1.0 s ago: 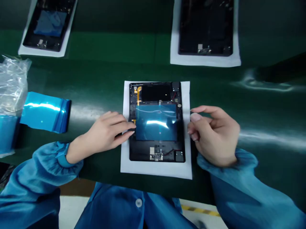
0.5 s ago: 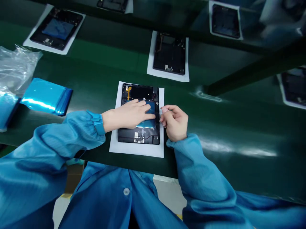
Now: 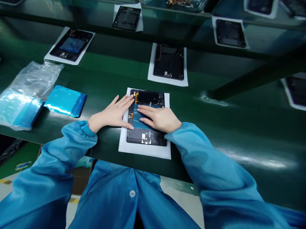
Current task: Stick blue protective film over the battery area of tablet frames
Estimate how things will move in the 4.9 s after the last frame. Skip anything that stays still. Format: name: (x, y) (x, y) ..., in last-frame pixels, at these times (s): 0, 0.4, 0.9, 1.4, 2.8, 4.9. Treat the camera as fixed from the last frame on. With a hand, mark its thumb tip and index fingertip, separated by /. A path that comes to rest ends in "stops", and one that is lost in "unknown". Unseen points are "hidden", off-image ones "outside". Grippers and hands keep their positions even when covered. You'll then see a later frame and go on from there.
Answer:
black tablet frame on white sheet: (147, 118) (147, 118) (147, 118) (147, 118) (147, 122) (159, 63)
left hand: (134, 129)/(134, 99) (135, 129)/(135, 99) (136, 129)/(135, 99) (136, 129)/(136, 99) (145, 93)/(142, 89) unknown
right hand: (140, 119)/(137, 109) (138, 121)/(136, 111) (138, 137)/(139, 123) (157, 132)/(156, 125) (161, 119)/(160, 113) (146, 78)/(131, 86)

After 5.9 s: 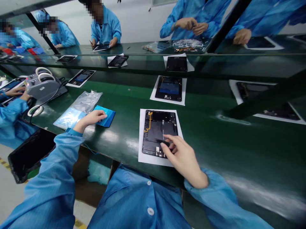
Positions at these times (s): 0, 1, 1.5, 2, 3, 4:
blue protective film sheet: (104, 115) (113, 108) (122, 119) (136, 138) (166, 131) (169, 135)
translucent film backing strip: hidden (95, 160) (99, 166) hidden hidden hidden
left hand: (107, 115)/(103, 118) (109, 106)/(105, 111) (116, 121)/(111, 124) (140, 149)/(141, 148) (146, 142)/(146, 144) (146, 144)/(146, 143)
right hand: (163, 143)/(163, 136) (111, 171)/(112, 172) (87, 180)/(92, 182) (142, 145)/(134, 142) (174, 127)/(178, 132) (173, 130)/(179, 135)

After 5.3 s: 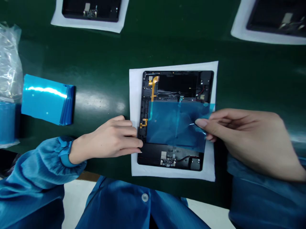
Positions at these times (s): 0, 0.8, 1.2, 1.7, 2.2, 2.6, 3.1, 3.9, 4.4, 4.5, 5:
black tablet frame on white sheet: (174, 120) (174, 120) (174, 120) (174, 120) (174, 120) (174, 120) (174, 120) (165, 116) (159, 119) (160, 121) (165, 105)
blue protective film sheet: (178, 124) (176, 123) (174, 121) (174, 123) (171, 120) (172, 120) (169, 118) (166, 114) (159, 116) (159, 119) (163, 104)
left hand: (141, 150)/(139, 146) (142, 151)/(142, 143) (159, 125)/(161, 120) (159, 121)/(168, 99) (149, 135)/(149, 90) (147, 136)/(149, 89) (147, 134)/(148, 87) (166, 75)/(164, 62) (160, 68)/(154, 67) (157, 68)/(152, 71) (151, 7)/(150, 21)
right hand: (191, 120)/(201, 125) (193, 120)/(197, 118) (218, 103)/(211, 106) (193, 127)/(181, 120) (150, 139)/(147, 118) (156, 149)/(154, 128) (183, 138)/(180, 120) (210, 110)/(202, 94) (196, 117)/(188, 98) (196, 117)/(190, 97) (211, 120)/(191, 115)

